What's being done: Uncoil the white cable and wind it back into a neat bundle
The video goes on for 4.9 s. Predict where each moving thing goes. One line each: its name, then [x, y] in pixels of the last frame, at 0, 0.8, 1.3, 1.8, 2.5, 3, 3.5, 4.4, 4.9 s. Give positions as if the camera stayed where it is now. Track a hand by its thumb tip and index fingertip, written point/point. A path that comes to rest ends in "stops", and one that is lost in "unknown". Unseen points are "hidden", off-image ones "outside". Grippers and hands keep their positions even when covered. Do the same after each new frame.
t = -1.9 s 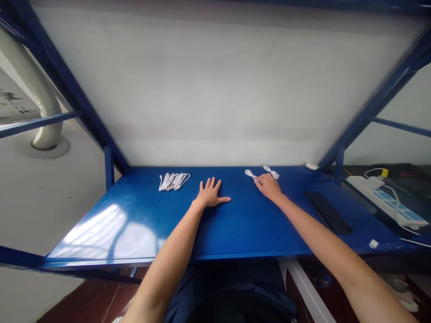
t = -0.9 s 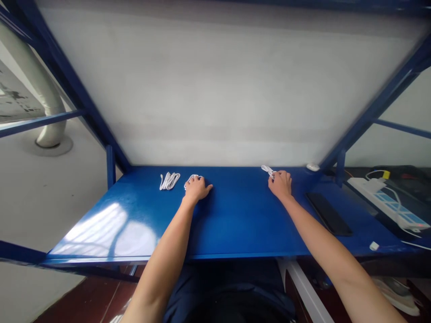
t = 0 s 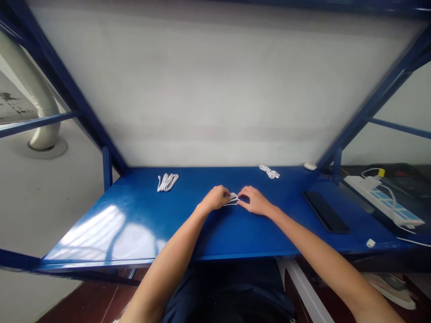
folded white cable: [232, 199] [227, 197] [228, 199] [231, 195] [229, 189] [223, 191] [223, 190] [229, 196] [228, 198]
left hand: [230, 198]/[231, 198] [222, 194]/[222, 196] [219, 194]/[220, 197] [211, 191]/[210, 195] [195, 192]/[196, 195] [174, 199]/[170, 201] [168, 199]/[164, 201] [230, 189]/[224, 198] [229, 196]/[223, 199]
right hand: [239, 202]/[238, 199] [235, 189]/[231, 190] [235, 195]/[233, 198] [249, 190]/[248, 189] [261, 188]/[258, 189] [277, 191]/[277, 191] [283, 191]/[283, 191] [235, 192]/[235, 190] [233, 192]/[236, 196]

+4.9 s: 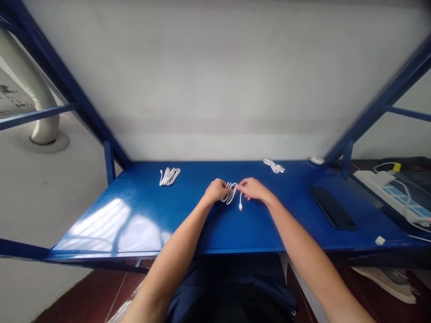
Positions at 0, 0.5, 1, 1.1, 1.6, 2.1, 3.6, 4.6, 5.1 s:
folded white cable: [231, 193] [235, 188] [236, 192] [236, 193] [237, 192] [236, 191] [239, 183] [244, 188] [243, 186]
left hand: [231, 191]/[225, 193] [237, 191]/[232, 197] [236, 194]/[235, 197] [235, 194]/[233, 197] [238, 197]/[235, 194] [239, 185]/[233, 193] [241, 181]/[238, 194] [244, 192]/[239, 195] [247, 188]/[242, 196]
right hand: [236, 187]/[239, 190] [235, 196]/[236, 188] [240, 193]/[236, 194] [241, 193]/[237, 195] [239, 195]/[239, 197] [239, 183]/[239, 189] [242, 176]/[236, 181] [302, 175]/[301, 174] [284, 168]/[281, 168]

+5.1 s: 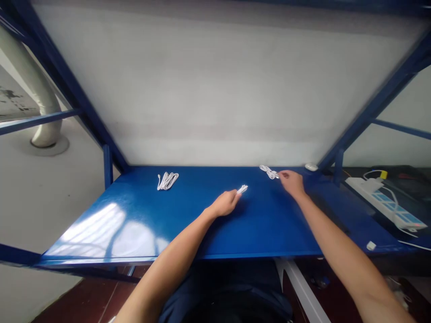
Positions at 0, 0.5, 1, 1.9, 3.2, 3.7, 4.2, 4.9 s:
folded white cable: [240, 191] [238, 184] [232, 180] [233, 183] [235, 187] [234, 184] stops
left hand: [244, 193]/[239, 202] [238, 184]/[237, 194] [233, 182]/[235, 183] [234, 186]/[235, 184] [231, 192]/[231, 195] [230, 195]/[231, 193] [233, 186]/[231, 190] [236, 183]/[232, 190]
right hand: [280, 174]/[277, 174] [235, 181]/[231, 180] [235, 184]/[232, 185] [233, 184]/[232, 186] [228, 192]/[231, 196] [230, 190]/[232, 196] [230, 189]/[232, 194] [232, 188]/[233, 192]

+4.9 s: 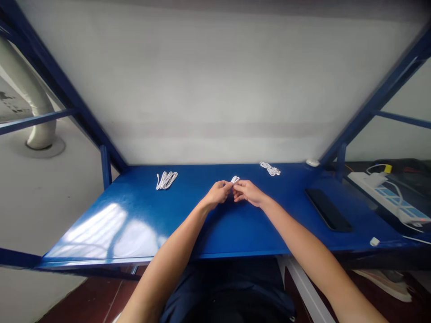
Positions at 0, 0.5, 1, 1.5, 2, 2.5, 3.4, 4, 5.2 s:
left hand: [235, 181]/[232, 189] [234, 182]/[230, 189] [233, 184]/[229, 187] [235, 183]/[230, 191] [233, 181]/[230, 189] [233, 182]/[230, 190] [235, 186]/[234, 189] [227, 187]/[229, 183] [226, 191]/[214, 177]
right hand: [232, 187]/[233, 190] [234, 189]/[232, 187] [231, 187]/[229, 191] [232, 186]/[231, 188] [233, 186]/[230, 187] [233, 187]/[232, 187] [235, 189]/[232, 183] [237, 187]/[235, 185] [238, 192]/[243, 176]

